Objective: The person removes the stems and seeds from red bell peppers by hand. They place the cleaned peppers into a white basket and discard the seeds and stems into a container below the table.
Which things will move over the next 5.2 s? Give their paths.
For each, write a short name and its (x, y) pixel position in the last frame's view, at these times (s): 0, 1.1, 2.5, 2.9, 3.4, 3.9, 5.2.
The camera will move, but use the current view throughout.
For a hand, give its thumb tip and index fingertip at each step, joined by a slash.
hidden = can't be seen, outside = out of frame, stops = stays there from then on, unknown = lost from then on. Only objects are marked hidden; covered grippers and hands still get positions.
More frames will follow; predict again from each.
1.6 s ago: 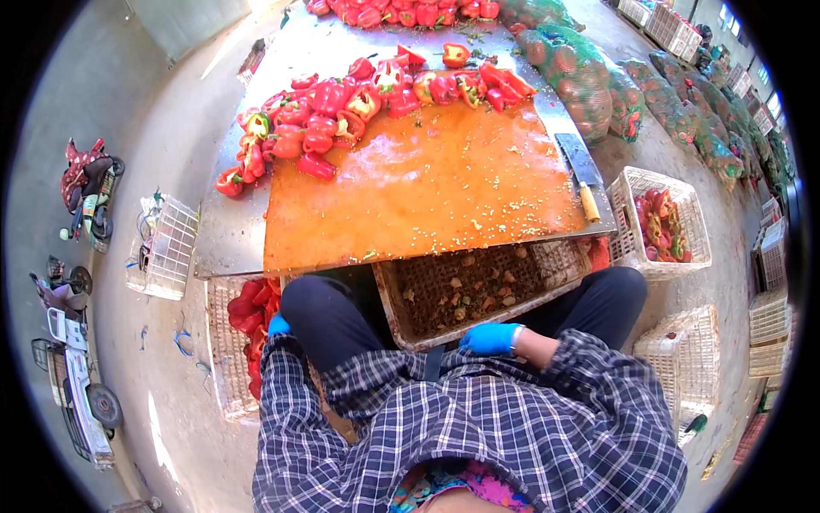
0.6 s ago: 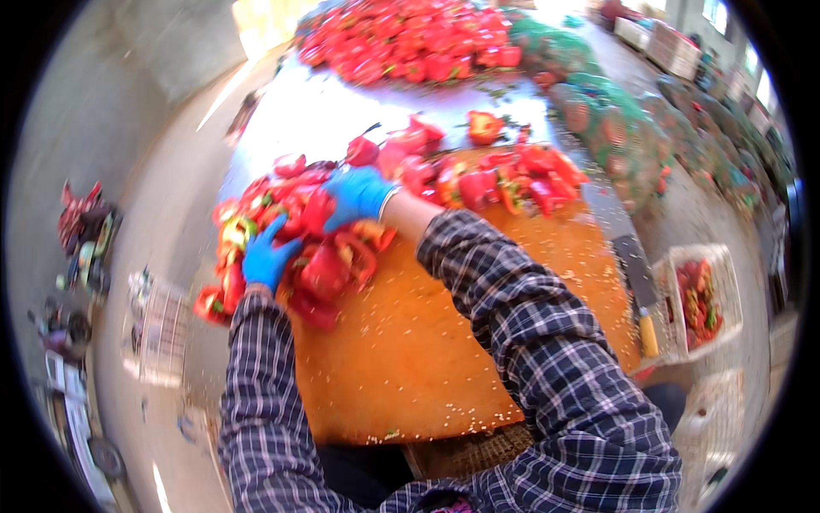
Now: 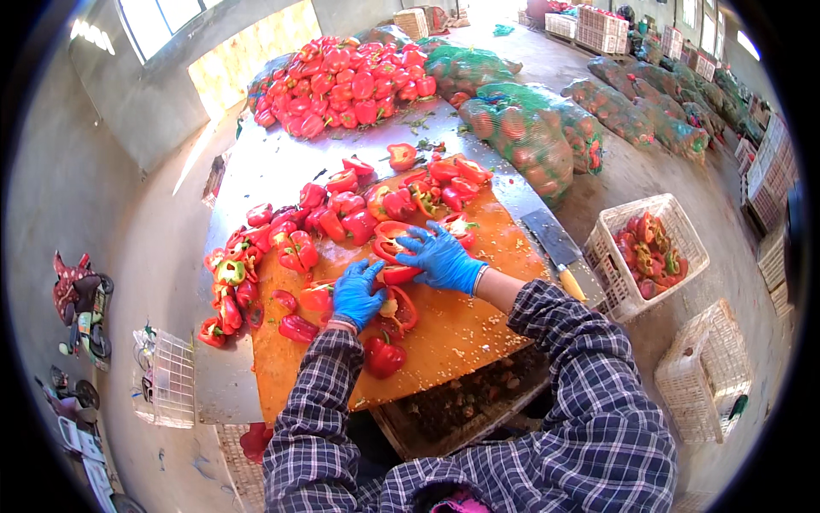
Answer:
red bell pepper half: (400, 272) (433, 355) (450, 355) (427, 362) (446, 360) (407, 353) hidden
red bell pepper half: (459, 235) (459, 235) (459, 235) (459, 235) (459, 235) (459, 235) (445, 306)
left hand: (385, 292)/(380, 261) (439, 377)/(416, 321) (420, 351)/(426, 328) (395, 353)/(423, 334) (432, 349)/(438, 332) (431, 355)/(404, 336) (399, 354)/(389, 334)
right hand: (415, 276)/(403, 253) (453, 351)/(441, 342) (455, 361)/(448, 346) (456, 366)/(441, 346) (454, 380)/(446, 377) (455, 351)/(442, 333) (437, 321)/(438, 309)

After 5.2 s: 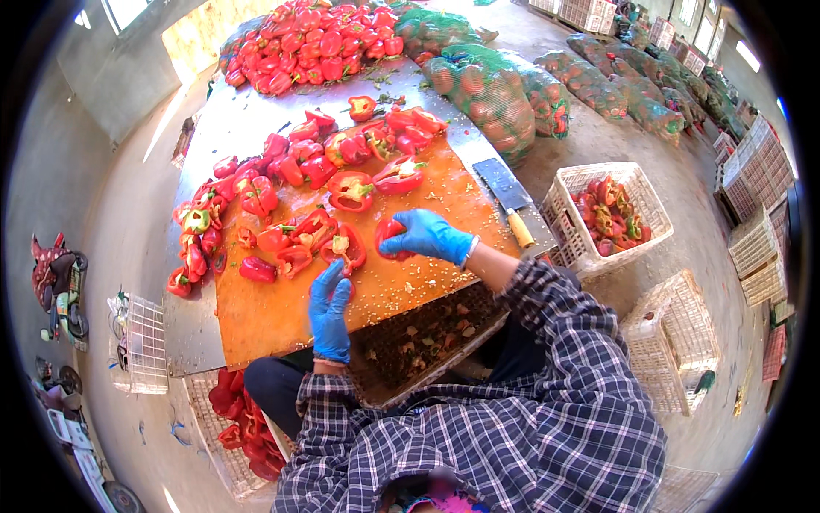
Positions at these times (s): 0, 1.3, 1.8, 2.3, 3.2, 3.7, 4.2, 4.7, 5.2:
red bell pepper half: (392, 239) (397, 297) (389, 293) (374, 278) (389, 295) (393, 298) (198, 426) hidden hidden
round red bell pepper half: (350, 191) (350, 191) (350, 191) (350, 191) (350, 191) (350, 191) (350, 191) (357, 208) (374, 283)
left hand: (346, 283)/(337, 265) (371, 280)/(395, 275) (367, 270)/(391, 266) (339, 271)/(366, 248) (349, 280)/(383, 260) (363, 278)/(381, 268) (185, 411)/(172, 415) (228, 373)/(225, 369) (363, 286)/(355, 253)
right hand: (383, 250)/(386, 242) (381, 300)/(379, 301) (388, 288)/(383, 290) (408, 285)/(409, 280) (399, 278)/(395, 276) (397, 283)/(401, 283) (378, 211)/(360, 202) (377, 221)/(375, 205) (373, 309)/(386, 284)

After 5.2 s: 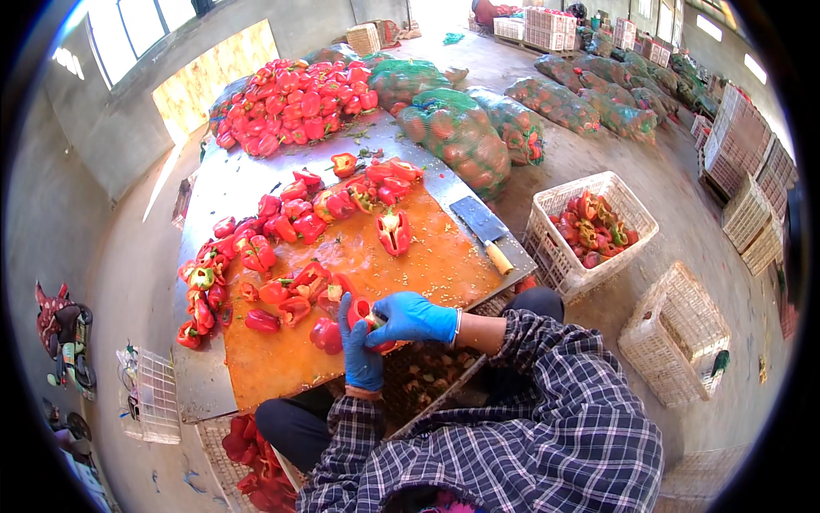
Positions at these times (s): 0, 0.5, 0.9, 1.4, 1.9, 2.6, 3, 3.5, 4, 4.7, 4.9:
round red bell pepper half: (368, 322) (384, 336) (395, 343) (392, 351) (362, 337) (362, 333) (192, 442) hidden hidden hidden hidden
long red bell pepper half: (393, 232) (393, 232) (393, 232) (393, 232) (393, 232) (393, 232) (393, 232) (387, 242) (382, 349) (388, 359) (382, 354)
left hand: (358, 325)/(349, 298) (382, 329)/(377, 309) (387, 327)/(391, 312) (379, 331)/(390, 317) (329, 329)/(351, 313) (331, 323)/(346, 309) (199, 433)/(176, 429) (277, 392)/(263, 378) (368, 337)/(384, 323) (388, 358)/(388, 325) (379, 344)/(377, 326)
right hand: (369, 344)/(380, 323) (389, 365)/(376, 335) (389, 357)/(383, 335) (394, 348)/(383, 344) (403, 343)/(397, 328) (399, 334)/(394, 329) (420, 288)/(414, 270) (392, 260)/(396, 245) (407, 380)/(390, 347) (405, 374)/(395, 368) (403, 375)/(398, 365)

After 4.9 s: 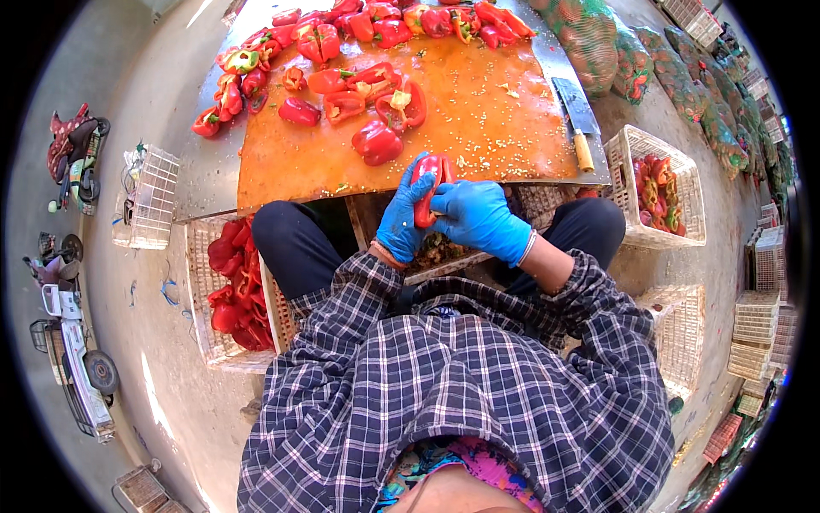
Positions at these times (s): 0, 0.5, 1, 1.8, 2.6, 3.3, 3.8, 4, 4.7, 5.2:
long red bell pepper half: (430, 189) (427, 174) (451, 130) (440, 149) (435, 147) (431, 152) (184, 298) hidden hidden hidden
lobed red bell pepper half: (377, 142) (377, 142) (377, 142) (377, 142) (377, 142) (377, 142) (377, 142) (370, 141) (424, 163) (430, 184)
left hand: (428, 176)/(429, 156) (409, 159)/(427, 149) (472, 163)/(463, 141) (441, 179)/(420, 124) (416, 153)/(409, 126) (410, 146)/(409, 124) (174, 280)/(162, 271) (259, 220)/(252, 204) (392, 153)/(421, 140) (438, 177)/(443, 156)
right hand: (436, 224)/(435, 209) (481, 150)/(467, 148) (472, 129)/(468, 126) (448, 157)/(453, 128) (447, 152)/(440, 149) (456, 164)/(452, 166) (413, 160)/(406, 135) (383, 154)/(367, 131) (437, 190)/(431, 143) (427, 214)/(424, 189)

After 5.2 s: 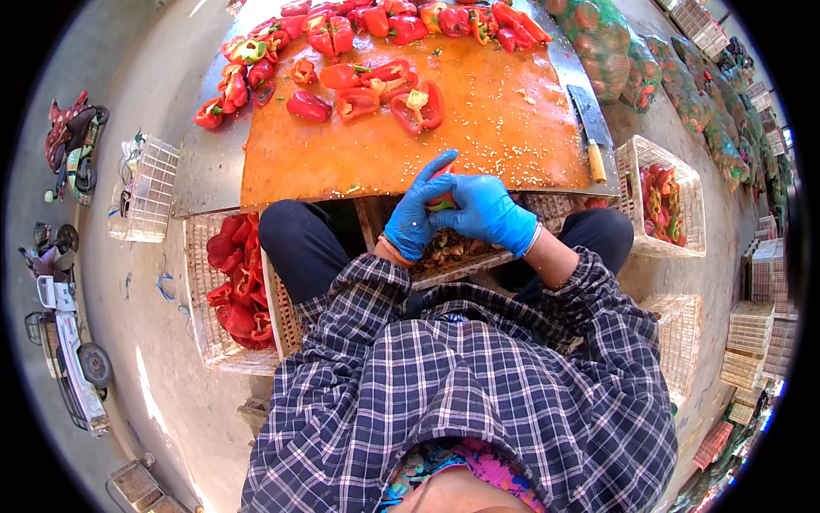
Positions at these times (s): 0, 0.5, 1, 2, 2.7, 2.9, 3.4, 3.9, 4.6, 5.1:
lobed red bell pepper half: (442, 190) (439, 180) (432, 193) (430, 152) (450, 145) (442, 128) stops
left hand: (450, 183)/(454, 161) (449, 174)/(447, 161) (430, 161)/(431, 165) (397, 132)/(437, 127) (440, 127)/(443, 138) (452, 139)/(414, 114) (463, 177)/(452, 154) (439, 187)/(435, 158) (438, 197)/(428, 164) (436, 203)/(431, 177)
right hand: (436, 219)/(434, 194) (437, 215)/(432, 182) (422, 205)/(424, 182) (432, 145)/(426, 148) (497, 131)/(484, 117) (499, 143)/(493, 125) (478, 158)/(473, 145) (463, 186)/(466, 163) (468, 183)/(460, 181) (462, 189)/(456, 191)

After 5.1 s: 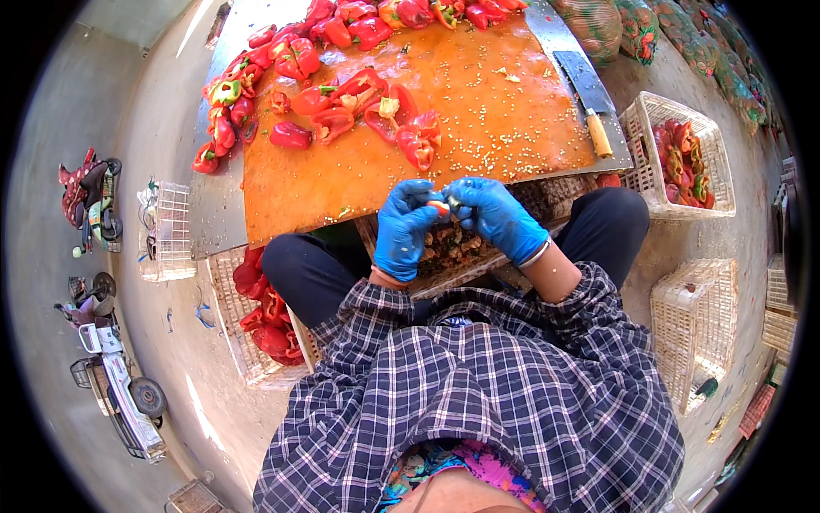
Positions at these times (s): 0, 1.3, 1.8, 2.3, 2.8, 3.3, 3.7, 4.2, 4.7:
lobed red bell pepper half: (419, 140) (424, 153) (293, 202) hidden hidden hidden hidden hidden hidden
red pepper half with pale core: (389, 112) (389, 112) (389, 112) (394, 115) (387, 173) (403, 203) (399, 208) (373, 193) (398, 193)
left hand: (429, 207)/(421, 182) (405, 143)/(415, 145) (272, 209)/(279, 202) (249, 266)/(238, 259) (357, 160)/(394, 144) (381, 184)/(395, 157) (388, 184)/(406, 156) (348, 180)/(363, 148) (412, 185)/(392, 146)
right hand: (453, 188)/(449, 191) (460, 131)/(451, 129) (442, 156)/(439, 153) (390, 118)/(402, 103) (393, 184)/(374, 166) (395, 217)/(398, 191) (410, 207)/(396, 190) (412, 202)/(407, 194) (435, 204)/(432, 189)

